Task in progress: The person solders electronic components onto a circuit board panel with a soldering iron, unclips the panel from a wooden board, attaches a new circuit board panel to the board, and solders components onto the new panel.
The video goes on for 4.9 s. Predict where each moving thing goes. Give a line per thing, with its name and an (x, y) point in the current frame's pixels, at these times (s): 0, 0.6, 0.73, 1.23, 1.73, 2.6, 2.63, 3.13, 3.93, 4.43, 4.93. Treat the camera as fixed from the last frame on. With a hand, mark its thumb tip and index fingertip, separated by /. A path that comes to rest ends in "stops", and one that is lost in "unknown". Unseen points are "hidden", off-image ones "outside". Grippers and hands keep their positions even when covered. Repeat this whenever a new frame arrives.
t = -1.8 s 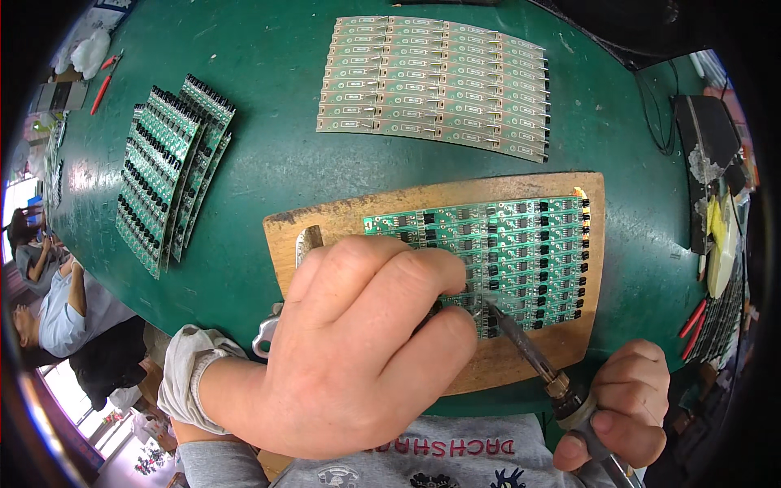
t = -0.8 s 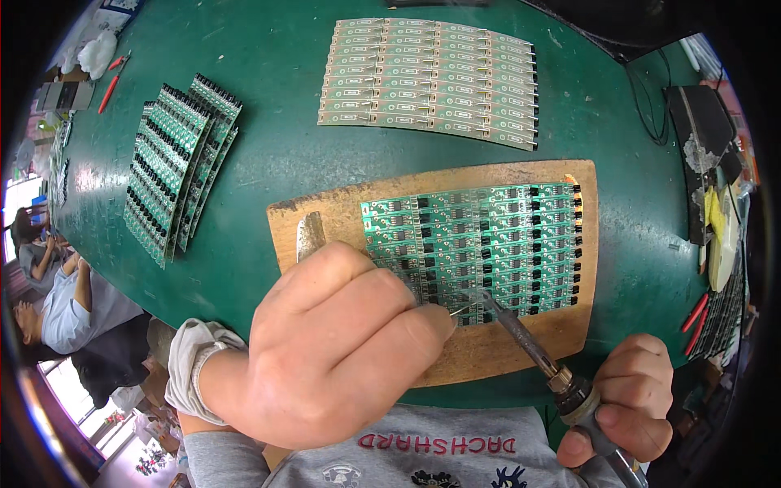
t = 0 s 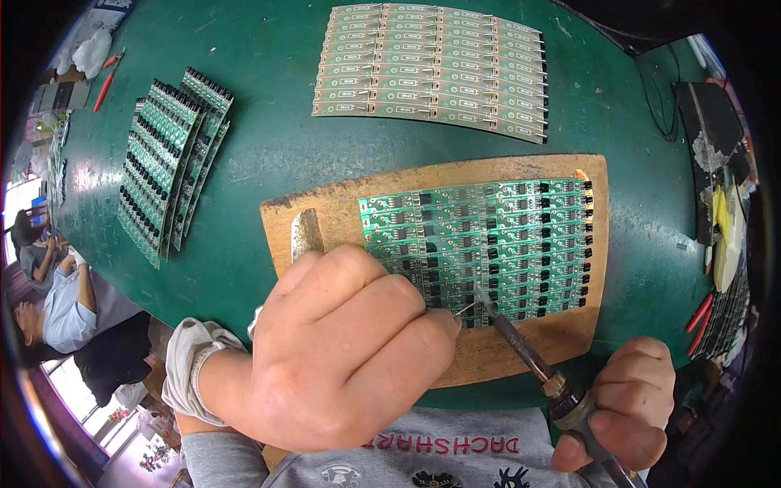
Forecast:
grey soldering iron: (567, 406) (573, 418) (567, 407) (569, 418) (567, 423) (586, 408) (583, 402) (599, 384) (606, 368) (575, 342) (554, 340)
thin solder wire: (463, 310) (472, 323) (465, 316) (469, 324) (474, 330) (454, 317) (454, 315) (438, 334) (396, 252) (392, 234) (394, 225)
left hand: (410, 322)/(430, 316) (418, 335)/(442, 329) (417, 334)/(442, 324) (420, 343)/(445, 329) (424, 349)/(449, 335) (405, 340)/(421, 325) (409, 338)/(429, 321) (368, 354)/(427, 327) (348, 269)/(349, 258) (349, 252)/(354, 250) (346, 264)/(353, 255)
right hand: (532, 460)/(604, 423) (533, 479)/(608, 433) (532, 478)/(606, 429) (560, 462)/(604, 432) (554, 465)/(600, 434) (538, 470)/(618, 426) (534, 464)/(617, 422) (564, 360)/(605, 368) (564, 360)/(614, 356) (520, 374)/(587, 347) (516, 388)/(601, 358)

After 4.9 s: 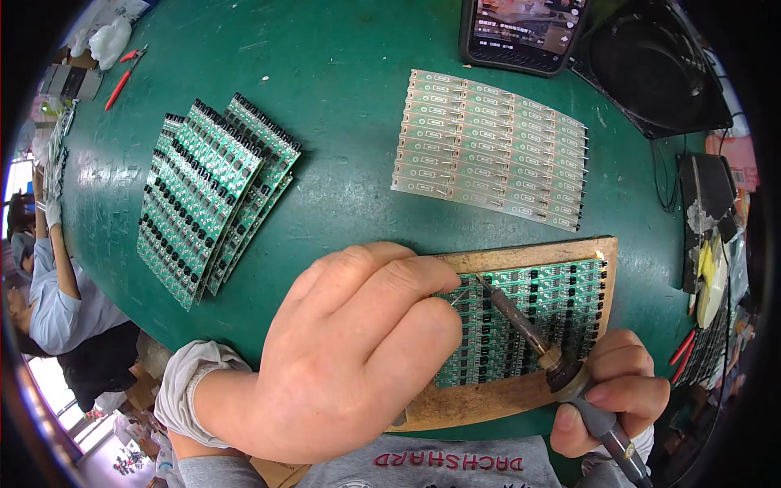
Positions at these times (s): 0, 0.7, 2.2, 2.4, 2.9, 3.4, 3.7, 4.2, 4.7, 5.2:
grey soldering iron: (570, 381) (568, 383) (570, 394) (568, 392) (566, 398) (569, 403) (573, 406) (568, 406) (578, 419) (570, 417)
thin solder wire: (456, 294) (465, 292) hidden (468, 304) (468, 309) hidden hidden hidden hidden hidden
right hand: (541, 417)/(604, 391) (536, 422)/(599, 397) (535, 429)/(600, 404) (536, 429)/(600, 404) (533, 440)/(600, 412) (536, 440)/(600, 412) (541, 444)/(606, 417) (539, 445)/(602, 417) (547, 454)/(608, 429) (541, 453)/(604, 424)

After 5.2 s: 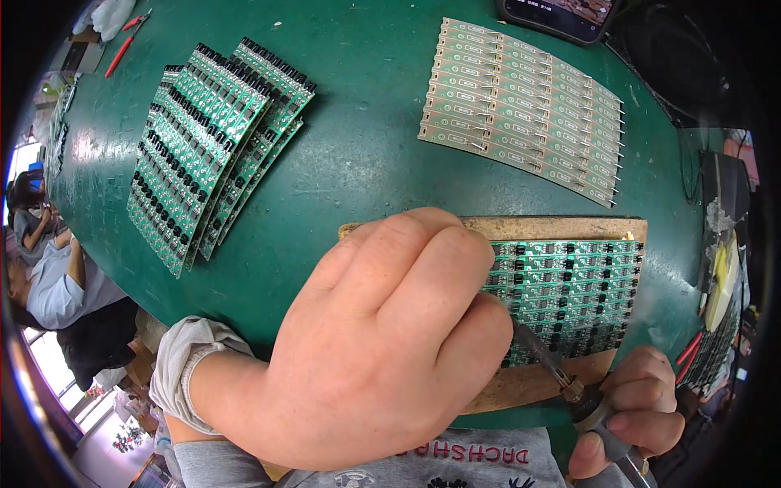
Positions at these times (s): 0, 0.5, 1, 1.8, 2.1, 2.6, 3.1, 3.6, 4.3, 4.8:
grey soldering iron: (589, 412) (590, 407) (603, 395) (596, 400) (605, 393) hidden (745, 316) (634, 406) (611, 403) (612, 401)
thin solder wire: hidden hidden hidden hidden hidden (434, 376) (487, 439) hidden hidden hidden
left hand: (454, 351)/(475, 307) (456, 347)/(477, 303) (446, 327)/(465, 307) (443, 315)/(469, 301) (445, 313)/(468, 301) (415, 382)/(400, 384) (460, 437)/(480, 438) (533, 468)/(551, 471) (529, 448)/(549, 449) (527, 448)/(548, 451)
right hand: (557, 450)/(623, 422) (560, 449)/(622, 422) (568, 442)/(632, 410) (568, 434)/(628, 410) (575, 426)/(637, 403) unknown

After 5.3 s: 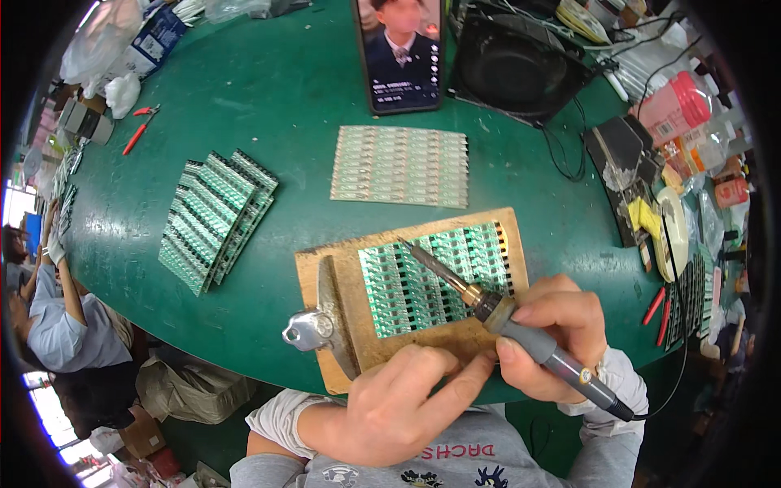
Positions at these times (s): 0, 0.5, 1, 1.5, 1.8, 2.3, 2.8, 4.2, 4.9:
grey soldering iron: (519, 329) (537, 312) (525, 330) (501, 358) (490, 359) (491, 361) (501, 368) (497, 380) (477, 373)
thin solder wire: hidden (511, 373) (404, 343) (392, 331) (393, 333) (394, 332) (396, 336) (402, 346) (392, 350)
left hand: (446, 387)/(471, 363) (498, 395)/(495, 375) (394, 363)/(382, 358) (375, 357)/(363, 371) (376, 357)/(363, 373) (381, 357)/(364, 371) (379, 363)/(363, 372) (381, 375)/(364, 381) (378, 378)/(363, 382)
right hand: (485, 345)/(519, 311) (496, 327)/(534, 292) (513, 351)/(548, 311) (490, 394)/(532, 359) (476, 394)/(515, 364) (479, 397)/(514, 367) (493, 401)/(527, 372) (490, 412)/(522, 385) (484, 407)/(510, 375)

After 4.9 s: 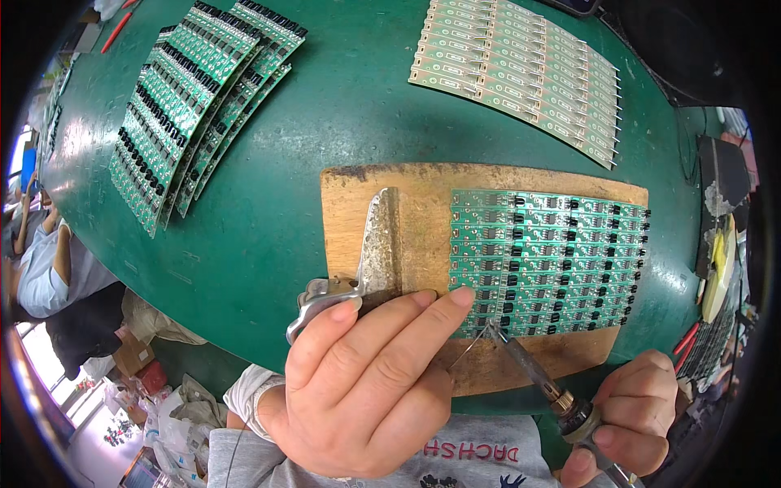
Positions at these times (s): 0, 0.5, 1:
grey soldering iron: (577, 421) (587, 446) (581, 447)
thin solder wire: (467, 349) (492, 363) (482, 364)
right hand: (570, 465)/(618, 442) (564, 471)/(611, 456) (573, 482)/(606, 454)

